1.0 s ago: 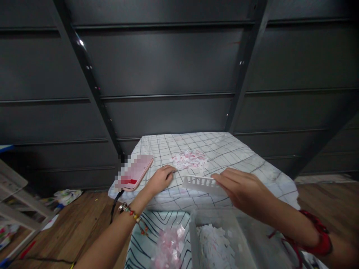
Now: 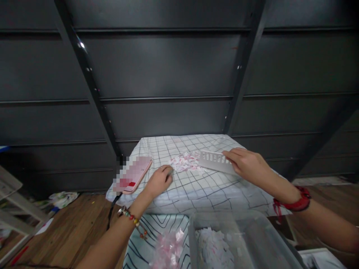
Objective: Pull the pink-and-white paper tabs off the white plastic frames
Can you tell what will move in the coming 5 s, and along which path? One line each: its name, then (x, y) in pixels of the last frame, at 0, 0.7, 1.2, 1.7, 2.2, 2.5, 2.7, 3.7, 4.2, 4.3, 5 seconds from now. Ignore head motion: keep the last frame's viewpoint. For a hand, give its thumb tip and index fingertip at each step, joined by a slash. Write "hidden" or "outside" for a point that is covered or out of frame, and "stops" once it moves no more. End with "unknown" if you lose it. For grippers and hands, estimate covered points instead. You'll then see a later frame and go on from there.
white slotted plastic frame: (217, 162) (223, 171) (224, 173) (229, 165) (230, 160) (230, 164) (232, 160) (220, 179) (212, 176) (218, 170) (229, 163)
left hand: (170, 176)/(175, 170) (175, 179)/(180, 176) (180, 183)/(186, 180) (190, 184)/(197, 181) (193, 182)/(199, 180) (193, 182)/(198, 180) (193, 182)/(198, 180) (166, 184)/(171, 181) (166, 184)/(171, 181) (167, 183)/(172, 182) (193, 184)/(198, 180)
right hand: (231, 157)/(223, 156) (240, 166)/(229, 165) (240, 166)/(229, 167) (246, 160)/(236, 157) (246, 156)/(236, 154) (244, 157)/(235, 156) (247, 156)/(237, 154) (239, 175)/(229, 174) (232, 173)/(222, 171) (236, 167)/(227, 164) (245, 159)/(236, 157)

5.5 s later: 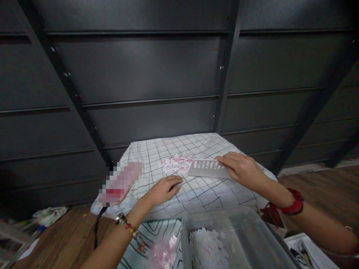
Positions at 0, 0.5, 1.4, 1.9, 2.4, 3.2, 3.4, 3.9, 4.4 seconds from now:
white slotted plastic frame: (208, 168) (204, 174) (199, 179) (196, 181) (196, 181) (202, 175) (205, 174) (205, 175) (206, 179)
left hand: (180, 187)/(185, 183) (166, 187)/(171, 183) (164, 188)/(169, 184) (164, 189)/(169, 184) (164, 189)/(169, 185) (167, 188)/(172, 185) (167, 187)/(172, 185) (172, 186)/(177, 183) (170, 187)/(175, 185)
right hand: (224, 162)/(215, 161) (223, 168)/(211, 167) (218, 176)/(209, 173) (215, 177)/(208, 175) (215, 178)/(207, 176) (218, 173)/(211, 174) (220, 171)/(212, 171) (220, 171)/(212, 171) (223, 174)/(214, 173)

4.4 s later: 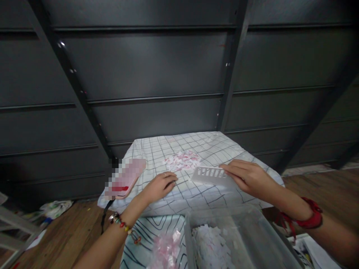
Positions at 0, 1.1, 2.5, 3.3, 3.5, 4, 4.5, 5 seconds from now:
white slotted plastic frame: (212, 176) (215, 170) (217, 160) (198, 185) (194, 188) (219, 158) (215, 157) (186, 153)
left hand: (175, 184)/(179, 181) (175, 183)/(179, 180) (175, 183)/(180, 181) (160, 186)/(164, 180) (160, 186)/(164, 180) (175, 175)/(179, 168) (176, 176)/(178, 166) (167, 169)/(166, 162)
right hand: (229, 171)/(220, 170) (230, 167)/(221, 165) (234, 156)/(224, 154) (219, 183)/(210, 186) (214, 183)/(207, 187) (234, 153)/(226, 151) (228, 152)/(220, 150) (198, 148)/(191, 147)

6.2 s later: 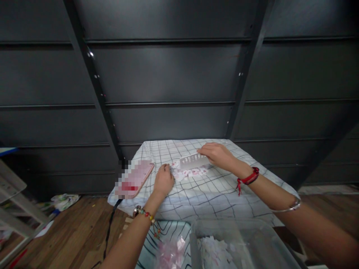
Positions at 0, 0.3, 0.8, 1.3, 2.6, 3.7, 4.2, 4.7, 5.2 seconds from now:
white slotted plastic frame: (194, 161) (196, 164) (203, 172) (211, 171) (226, 175) (228, 174) (226, 171) (224, 171) (229, 175)
right hand: (206, 153)/(198, 155) (210, 157)/(201, 158) (219, 164)/(209, 164) (226, 165)/(215, 163) (243, 168)/(232, 168) (246, 168)/(235, 165) (246, 167)/(233, 164) (242, 167)/(231, 165) (249, 171)/(238, 168)

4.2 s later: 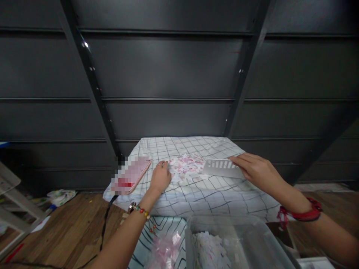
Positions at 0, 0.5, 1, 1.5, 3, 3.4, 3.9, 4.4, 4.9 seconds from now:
white slotted plastic frame: (222, 168) (220, 168) (225, 171) (224, 179) (199, 189) (208, 176) (209, 177) (209, 180) (205, 183)
left hand: (167, 171)/(169, 162) (167, 171)/(168, 162) (167, 171)/(169, 162) (168, 170)/(170, 161) (167, 166)/(173, 161) (167, 167)/(173, 162) (169, 167)/(176, 163) (164, 176)/(169, 169) (163, 179)/(166, 171)
right hand: (242, 164)/(230, 161) (238, 164)/(227, 162) (245, 168)/(234, 165) (245, 175)/(234, 172) (223, 189)/(214, 188) (228, 173)/(218, 170) (230, 174)/(219, 170) (230, 175)/(219, 171) (225, 180)/(216, 178)

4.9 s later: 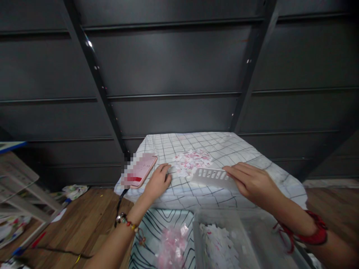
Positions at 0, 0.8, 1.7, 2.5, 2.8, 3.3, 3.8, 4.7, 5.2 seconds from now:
white slotted plastic frame: (213, 178) (206, 173) (204, 173) (207, 175) (205, 178) (206, 174) (205, 178) (214, 167) (208, 173)
right hand: (233, 175)/(223, 173) (225, 169)/(215, 166) (223, 169)/(212, 166) (227, 170)/(217, 169) (225, 171)/(214, 170) (228, 171)/(217, 169) (227, 173)/(216, 172) (233, 164)/(223, 161) (227, 167)/(216, 166)

